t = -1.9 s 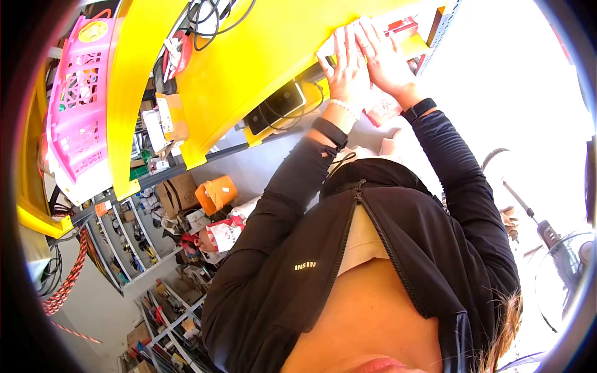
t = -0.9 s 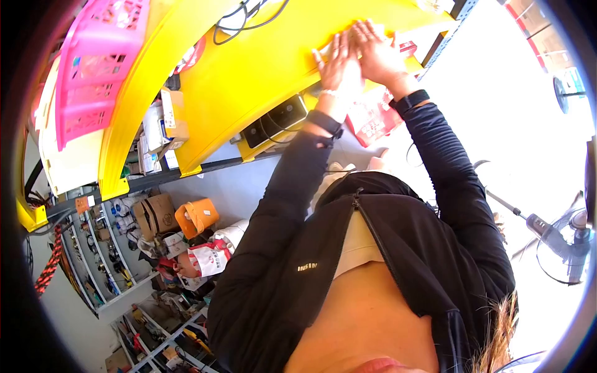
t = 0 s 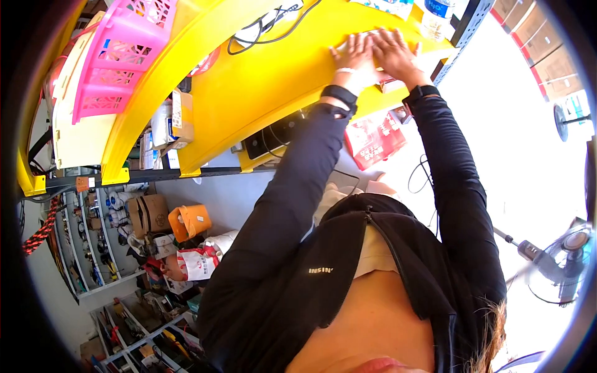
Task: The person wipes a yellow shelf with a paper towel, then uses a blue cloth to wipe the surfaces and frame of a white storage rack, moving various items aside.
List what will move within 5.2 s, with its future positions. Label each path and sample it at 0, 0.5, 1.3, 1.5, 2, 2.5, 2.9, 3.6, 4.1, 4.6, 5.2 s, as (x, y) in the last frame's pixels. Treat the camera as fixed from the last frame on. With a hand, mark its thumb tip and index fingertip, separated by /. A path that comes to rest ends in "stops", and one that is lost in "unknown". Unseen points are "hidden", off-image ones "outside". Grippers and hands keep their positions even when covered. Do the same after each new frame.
white paper towel: (366, 43) (340, 72) (244, 126) (249, 118) (315, 63) (361, 33) (291, 41) (305, 65) (324, 54) (261, 69) (327, 57)
left hand: (389, 74)/(367, 34) (369, 107)/(349, 68) (263, 147)/(244, 122) (263, 140)/(245, 115) (315, 80)/(316, 62) (261, 34)/(259, 32) (243, 40)/(240, 39) (264, 56)/(260, 49) (329, 93)/(316, 61) (270, 107)/(256, 89) (261, 38)/(238, 11)
right hand: (374, 54)/(371, 38) (356, 81)/(352, 58) (259, 134)/(247, 115) (264, 128)/(251, 115) (328, 75)/(324, 64) (351, 46)/(359, 24) (287, 54)/(292, 39) (313, 86)/(300, 70) (333, 73)/(321, 55) (268, 75)/(255, 65) (331, 67)/(327, 50)

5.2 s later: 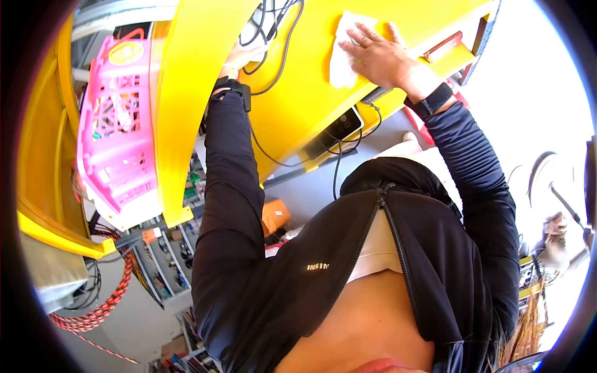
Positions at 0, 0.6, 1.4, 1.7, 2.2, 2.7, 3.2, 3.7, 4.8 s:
white paper towel: (347, 50) (347, 48) (338, 36) (321, 16) (319, 17) (317, 19) (343, 49) (320, 37) (478, 50)
white power strip with black cables: (259, 34) (269, 30) (285, 32) hidden hidden hidden (274, 37) hidden (274, 35)
left hand: (269, 48)/(233, 28) (251, 62)/(241, 37) (249, 64)/(228, 50) (322, 71)/(304, 52) (304, 147)/(291, 134) (309, 134)/(297, 119) (300, 53)/(293, 40) (296, 61)/(283, 46) (469, 52)/(457, 23)
right hand: (356, 62)/(344, 42) (356, 61)/(343, 42) (349, 48)/(331, 31) (326, 23)/(326, 8) (326, 4)/outside (325, 20)/(307, 16) (359, 61)/(333, 57) (327, 46)/(314, 29) (489, 48)/(479, 42)

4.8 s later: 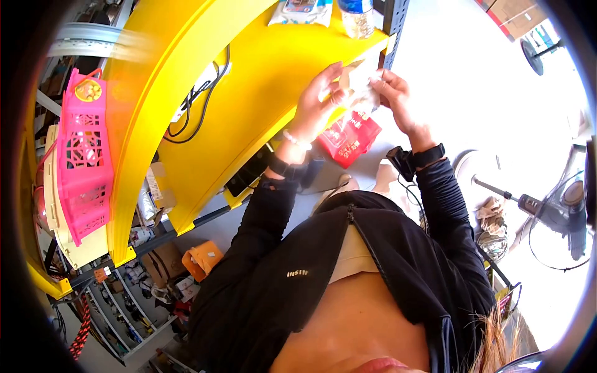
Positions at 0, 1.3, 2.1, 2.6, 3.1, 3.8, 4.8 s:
white paper towel: (360, 86) outside (425, 3) (310, 61) (296, 80) (279, 81) (307, 25)
left hand: (347, 92)/(343, 68) (417, 20)/(414, 2) (428, 10)/outside (322, 71)/(310, 58) (308, 84)/(292, 73) (289, 87)/(278, 78) (312, 27)/(300, 25)
right hand: (372, 82)/(364, 78) (414, 16)/outside (433, 7)/outside (433, 52)/(426, 50) (369, 89)/(348, 83) (393, 63)/(383, 47) (406, 79)/(392, 63)

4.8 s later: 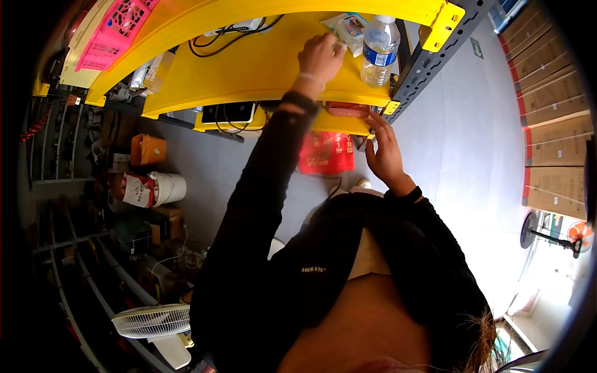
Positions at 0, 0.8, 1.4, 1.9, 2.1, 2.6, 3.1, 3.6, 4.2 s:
white paper towel: (338, 45) (310, 59) (367, 98) (346, 83) (320, 77) (317, 77) (311, 79) (305, 63) (363, 92)
left hand: (340, 48)/(334, 41) (310, 54)/(306, 52) (366, 111)/(369, 104) (340, 99)/(345, 89) (313, 95)/(318, 81) (327, 106)/(318, 81) (317, 111)/(311, 86) (313, 98)/(305, 66) (354, 119)/(363, 98)

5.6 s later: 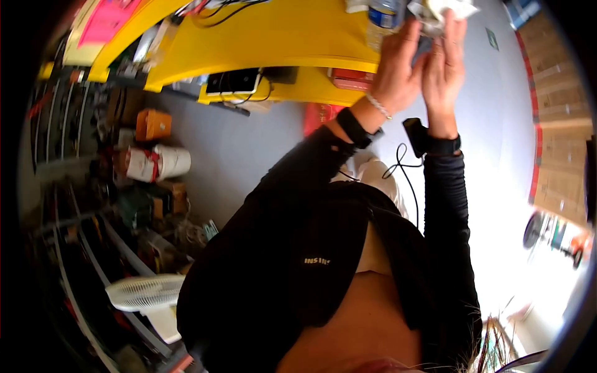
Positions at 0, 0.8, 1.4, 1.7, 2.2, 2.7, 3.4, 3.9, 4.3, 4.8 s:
white paper towel: (442, 13) (445, 7) (449, 13) (448, 12) outside (427, 24) (430, 20) (443, 10) (410, 63) (417, 53)
left hand: (425, 57)/(418, 23) (426, 16)/(419, 15) (442, 19)/(444, 13) (443, 34)/(438, 17) (444, 16)/outside (440, 61)/(417, 27) (434, 39)/(410, 13) (429, 9)/outside (406, 60)/(399, 50) (404, 46)/(399, 38)
right hand: (436, 39)/(446, 15) (448, 28)/outside (445, 40)/(435, 15) (444, 39)/(440, 1) (451, 9)/outside (425, 43)/(416, 15) (442, 46)/(442, 19) (451, 33)/outside (415, 66)/(423, 42) (421, 53)/(441, 24)

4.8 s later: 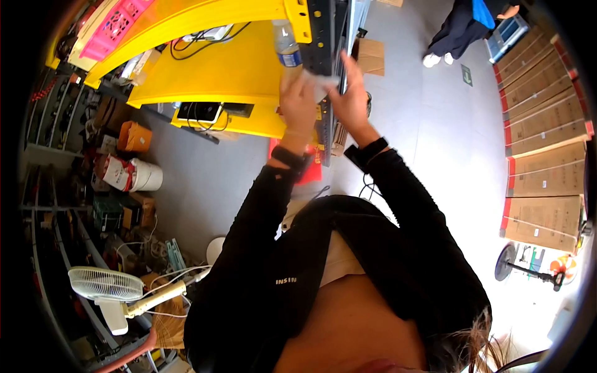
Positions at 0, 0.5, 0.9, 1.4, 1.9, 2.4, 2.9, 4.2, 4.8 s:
white paper towel: (320, 86) (319, 66) (340, 124) (415, 180) (373, 170) (325, 160) (275, 67) hidden (242, 69)
blue cloth: (482, 13) (482, 13) (481, 81) (409, 102) (343, 112) (348, 114) (284, 137) (182, 99) (159, 88)
left hand: (310, 81)/(305, 74) (312, 66)/(302, 56) (327, 124)/(331, 114) (416, 175)/(415, 178) (425, 151)/(420, 148) (322, 155)/(331, 149) (264, 85)/(271, 66) (173, 98)/(170, 92) (186, 95)/(184, 81)
right hand: (323, 86)/(344, 53) (324, 72)/(345, 38) (463, 84)/(494, 95) (428, 87)/(440, 95) (379, 87)/(394, 86) (396, 101)/(404, 98) (344, 127)/(353, 120) (222, 58)/(239, 51) (188, 87)/(193, 71)

